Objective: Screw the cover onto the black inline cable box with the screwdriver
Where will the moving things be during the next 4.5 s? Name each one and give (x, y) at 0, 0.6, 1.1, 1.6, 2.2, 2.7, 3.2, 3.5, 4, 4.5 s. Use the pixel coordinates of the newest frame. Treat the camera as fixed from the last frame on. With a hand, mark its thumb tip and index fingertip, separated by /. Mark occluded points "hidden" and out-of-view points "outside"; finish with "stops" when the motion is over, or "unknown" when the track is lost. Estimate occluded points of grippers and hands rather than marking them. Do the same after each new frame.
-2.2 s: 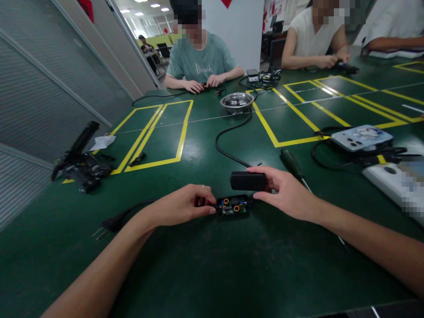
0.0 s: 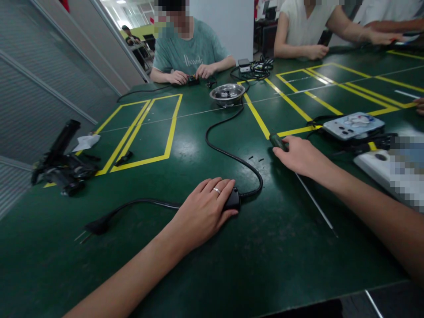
long screwdriver with dark green handle: (296, 174) (310, 146) (317, 123) (307, 129) (288, 140) (287, 142) (285, 141) (289, 144) (286, 141) (285, 140)
small black screw: (261, 160) (261, 160) (261, 160) (249, 161) (237, 191) stops
left hand: (237, 211)/(237, 184) (240, 216)/(231, 169) (234, 212)/(237, 191) (228, 214)/(236, 201) (228, 212)/(235, 199) (228, 212)/(235, 193) stops
right hand: (274, 148)/(279, 149) (307, 110)/(300, 121) (334, 102)/(329, 105) (340, 99)/(318, 109) (310, 110)/(288, 122) (312, 110)/(288, 123) (300, 114)/(286, 122) (300, 115)/(291, 129) (292, 120)/(290, 131) (300, 122)/(290, 120)

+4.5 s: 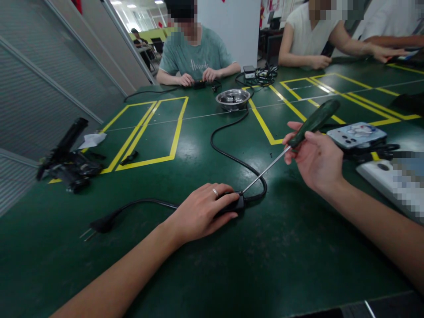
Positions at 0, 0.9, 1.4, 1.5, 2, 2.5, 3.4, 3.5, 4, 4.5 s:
black plastic box base: (236, 210) (236, 210) (228, 211) stops
long screwdriver with dark green handle: (291, 147) (327, 127) (322, 129) (328, 126) (275, 160) (269, 166) (270, 166) (271, 166) (274, 173) (272, 172)
small black screw: hidden (267, 173) (272, 155) (270, 156) (215, 204) (212, 208) (215, 207) (216, 207) (213, 209) (212, 209)
left hand: (234, 215)/(239, 198) (235, 215)/(242, 197) (225, 223)/(226, 182) (220, 214)/(220, 179) (209, 200)/(212, 206) (208, 202)/(213, 208) (215, 214)/(218, 201) stops
right hand: (306, 130)/(296, 128) (357, 96)/(335, 108) (348, 111)/(337, 110) (361, 108)/(346, 108) (280, 145)/(275, 152) (275, 154)/(269, 157) (277, 152)/(272, 155) (277, 154)/(273, 154) (284, 159)/(278, 156) (278, 161)/(277, 160)

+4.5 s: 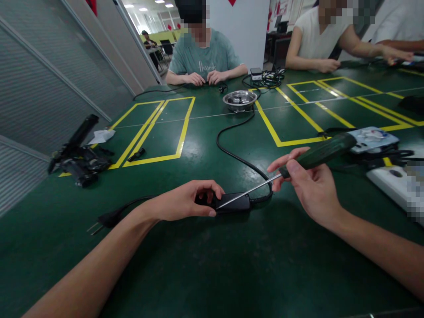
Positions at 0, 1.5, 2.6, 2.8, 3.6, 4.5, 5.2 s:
black plastic box cover: (233, 202) (235, 202) (200, 168) (171, 158) (214, 176) (271, 162) (294, 152)
black plastic box base: (233, 210) (234, 210) (204, 175) (173, 164) (167, 166) stops
circuit board with black power cable: (253, 201) (255, 201) (214, 166) (183, 156) (166, 161) (173, 157) (164, 162)
long screwdriver with dark green handle: (282, 174) (281, 169) (296, 196) (298, 197) (324, 175) stops
left hand: (219, 216)/(223, 201) (219, 207)/(223, 202) (205, 178)/(207, 160) (179, 165)/(177, 152) (218, 185)/(220, 169) (181, 162)/(177, 155) (169, 168)/(164, 160)
right hand: (289, 163)/(287, 162) (286, 165)/(282, 164) (282, 169)/(288, 166) (282, 169)/(288, 164) (263, 182)/(261, 159) (281, 157)/(277, 154) (306, 137)/(296, 143)

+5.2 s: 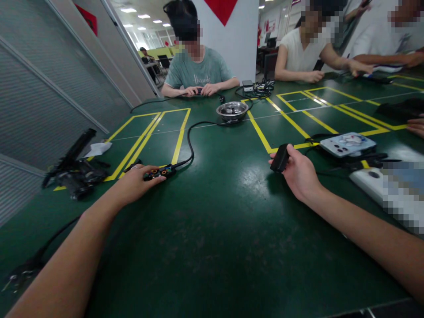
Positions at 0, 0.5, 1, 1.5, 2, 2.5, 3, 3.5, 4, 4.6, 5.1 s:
black plastic box cover: (280, 158) (287, 154) (272, 158) (258, 161) stops
black plastic box base: (162, 178) (162, 178) (162, 178) (162, 174) (204, 164) (228, 200) (232, 218) (234, 213) (232, 219) stops
circuit board with black power cable: (159, 172) (153, 169) (150, 164) (154, 163) (160, 164) (164, 166) (198, 190) (229, 219) (229, 213) stops
left hand: (164, 178)/(160, 170) (162, 170)/(153, 168) (158, 166)/(146, 164) (161, 164)/(150, 163) (166, 164)/(159, 166) (172, 165)/(163, 166) (203, 198)/(194, 184) (231, 238)/(226, 215) (225, 226)/(229, 209) (225, 227)/(229, 208) (224, 227)/(229, 212)
right hand: (290, 144)/(282, 149) (295, 143)/(281, 142) (241, 162)/(240, 150) (163, 182)/(158, 173) (211, 169)/(204, 165) (240, 211)/(223, 201) (249, 241)/(241, 214) (256, 217)/(245, 213) (255, 211)/(246, 207) (255, 210)/(247, 206) (254, 212)/(245, 210)

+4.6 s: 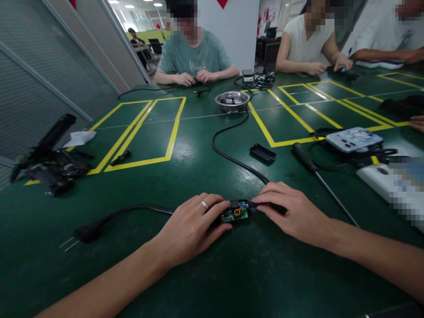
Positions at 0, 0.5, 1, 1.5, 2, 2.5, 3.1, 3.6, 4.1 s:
black plastic box cover: (262, 154) (262, 154) (262, 154) (262, 154) (265, 158) (265, 160) (268, 162) (271, 149) (250, 180)
left hand: (227, 226)/(231, 205) (227, 227)/(231, 209) (227, 227)/(230, 210) (225, 225)/(230, 210) (203, 212)/(203, 214) (208, 215)/(213, 206) (208, 215)/(216, 204) (208, 214)/(215, 203) (209, 214)/(219, 206)
right hand: (261, 208)/(252, 203) (260, 210)/(249, 208) (261, 209)/(249, 210) (260, 171)/(254, 163) (268, 168)/(261, 158) (269, 169)/(267, 157) (271, 169)/(272, 158) (281, 148)/(275, 147) (257, 195)/(244, 171)

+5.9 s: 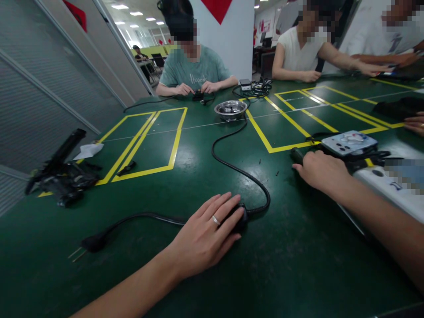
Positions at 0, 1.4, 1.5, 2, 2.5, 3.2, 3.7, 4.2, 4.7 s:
black plastic box base: (240, 224) (245, 218) (245, 219) (245, 217) (245, 217) (243, 220) stops
long screwdriver with dark green handle: (329, 191) (311, 146) (309, 146) (305, 147) (301, 161) stops
small black screw: (260, 162) (263, 163) (262, 163) (260, 163) (241, 199) (243, 204) stops
left hand: (234, 234)/(244, 211) (229, 236)/(245, 225) (230, 235)/(245, 223) (230, 234)/(247, 222) (229, 233)/(246, 221) (231, 229)/(245, 217) (230, 229)/(244, 217) (229, 231)/(246, 219) (230, 228)/(244, 214)
right hand: (293, 163)/(307, 162) (311, 133)/(319, 131) (310, 133)/(317, 132) (305, 140)/(312, 135) (324, 133)/(310, 143) (324, 129)/(308, 141) (322, 130)/(305, 143) stops

